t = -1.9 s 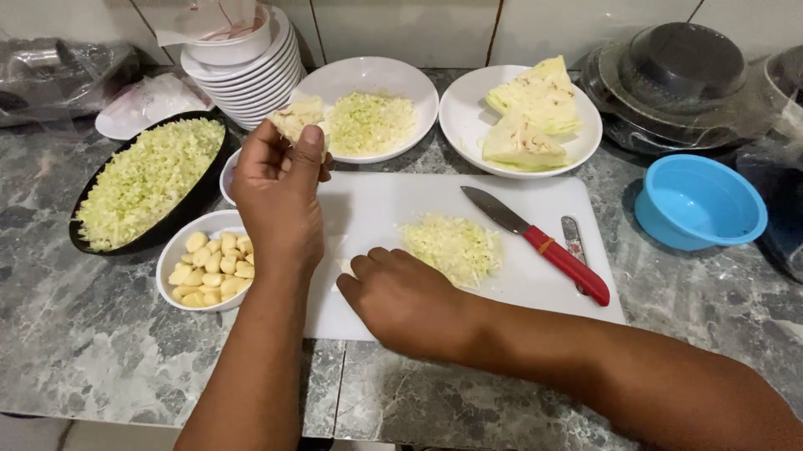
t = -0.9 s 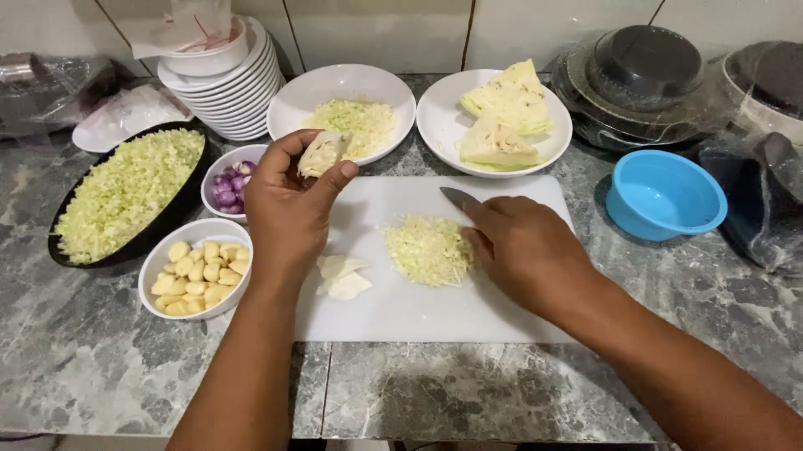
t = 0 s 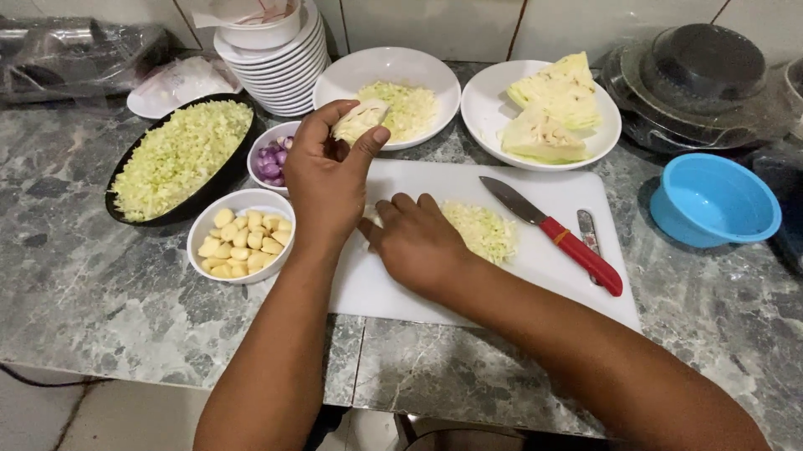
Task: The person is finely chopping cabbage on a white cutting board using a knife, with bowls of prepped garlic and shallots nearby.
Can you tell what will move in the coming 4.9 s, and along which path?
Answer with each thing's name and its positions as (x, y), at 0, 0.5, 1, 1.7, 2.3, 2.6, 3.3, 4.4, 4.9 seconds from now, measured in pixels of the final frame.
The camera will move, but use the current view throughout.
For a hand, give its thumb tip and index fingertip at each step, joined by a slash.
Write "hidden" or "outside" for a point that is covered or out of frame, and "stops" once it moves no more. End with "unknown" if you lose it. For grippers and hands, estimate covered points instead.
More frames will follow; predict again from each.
red-handled knife: (548, 225) (569, 233) (584, 239) (554, 234) (476, 302) (440, 290) (444, 294) (445, 285) (437, 287)
small cabbage core chunk: (359, 120) (362, 124) (360, 256) (368, 278) (377, 279) (380, 281) (380, 272) stops
left hand: (385, 131)/(354, 111) (386, 132)/(357, 110) (362, 268)/(352, 241) (379, 292)/(362, 274) (376, 298)/(374, 274) (375, 301)/(374, 276) (374, 291)/(373, 286) (375, 289)/(377, 274) (374, 289)/(376, 277)
right hand: (371, 242)/(367, 229) (508, 213)/(492, 190) (552, 255)/(572, 220) (531, 233)/(536, 201) (460, 312)/(444, 257) (470, 351)/(422, 292) (461, 392)/(408, 309) (454, 369)/(405, 300) (447, 374)/(401, 307)

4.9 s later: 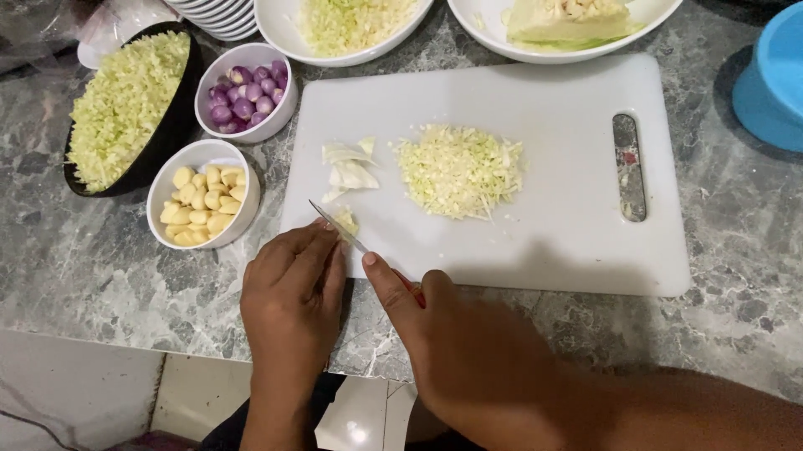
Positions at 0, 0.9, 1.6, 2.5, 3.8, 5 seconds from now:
right hand: (428, 335)/(377, 262) (426, 318)/(381, 254) (433, 342)/(373, 263) (419, 333)/(371, 262) (412, 334)/(370, 259) (420, 321)/(370, 256)

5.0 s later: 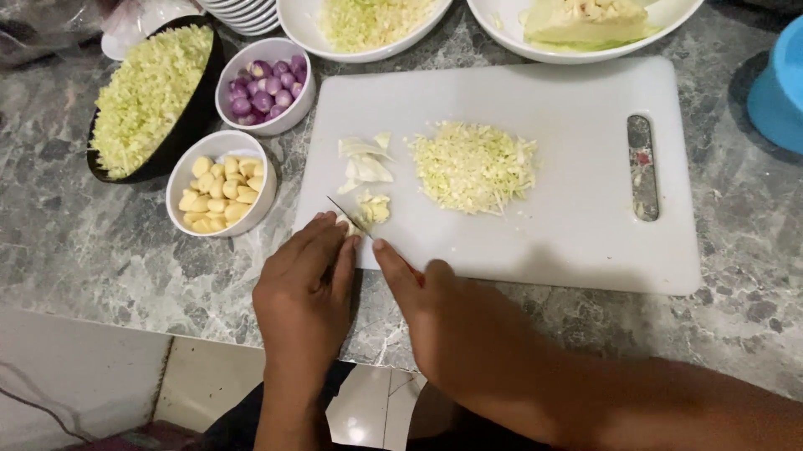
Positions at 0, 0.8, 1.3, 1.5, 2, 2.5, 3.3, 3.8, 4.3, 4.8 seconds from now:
right hand: (430, 313)/(383, 248) (425, 318)/(380, 251) (428, 311)/(378, 245) (442, 317)/(388, 249) (456, 312)/(391, 245) (431, 318)/(391, 246) (432, 311)/(383, 245) (460, 318)/(400, 244) (433, 315)/(391, 247) (428, 315)/(383, 248)

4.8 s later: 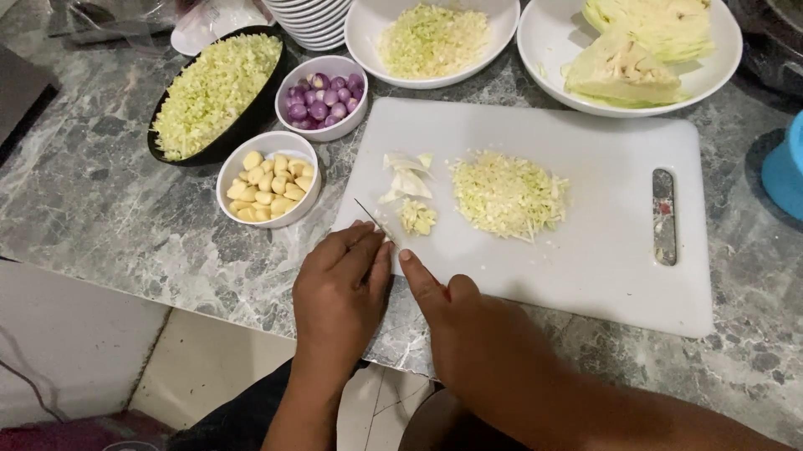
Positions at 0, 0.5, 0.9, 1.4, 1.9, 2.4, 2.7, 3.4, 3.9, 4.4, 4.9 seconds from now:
red-handled knife: (400, 248) (402, 249) (414, 251) (409, 256) (399, 251) (418, 245) (407, 256) (396, 249) (411, 246) (404, 256) (395, 251)
right hand: (448, 328)/(413, 259) (451, 316)/(407, 251) (466, 325)/(423, 259) (461, 334)/(417, 262) (450, 327)/(409, 259) (474, 322)/(426, 254) (455, 332)/(416, 263) (449, 322)/(407, 256) (456, 315)/(417, 255) (458, 335)/(413, 262) (448, 315)/(400, 256)

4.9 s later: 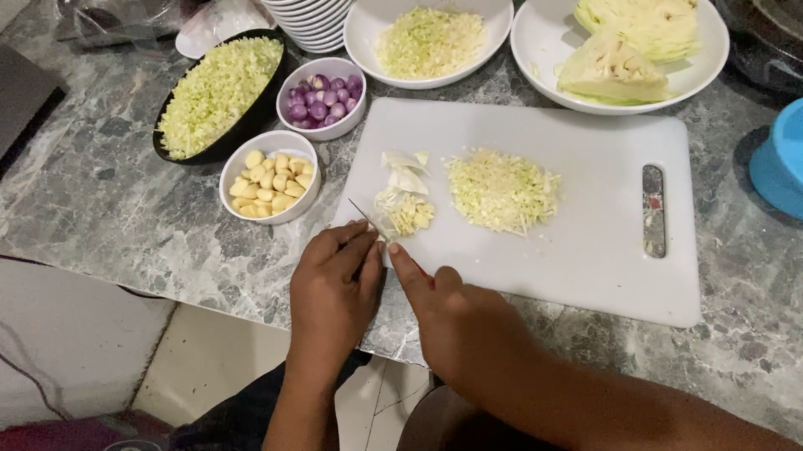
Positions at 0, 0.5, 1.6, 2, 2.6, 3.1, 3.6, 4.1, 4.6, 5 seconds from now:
right hand: (445, 308)/(398, 250) (454, 316)/(418, 255) (443, 313)/(399, 252) (447, 307)/(401, 253) (455, 310)/(412, 252) (461, 310)/(414, 255) (454, 315)/(411, 257) (452, 305)/(401, 250) (455, 322)/(411, 257) (448, 307)/(400, 252)

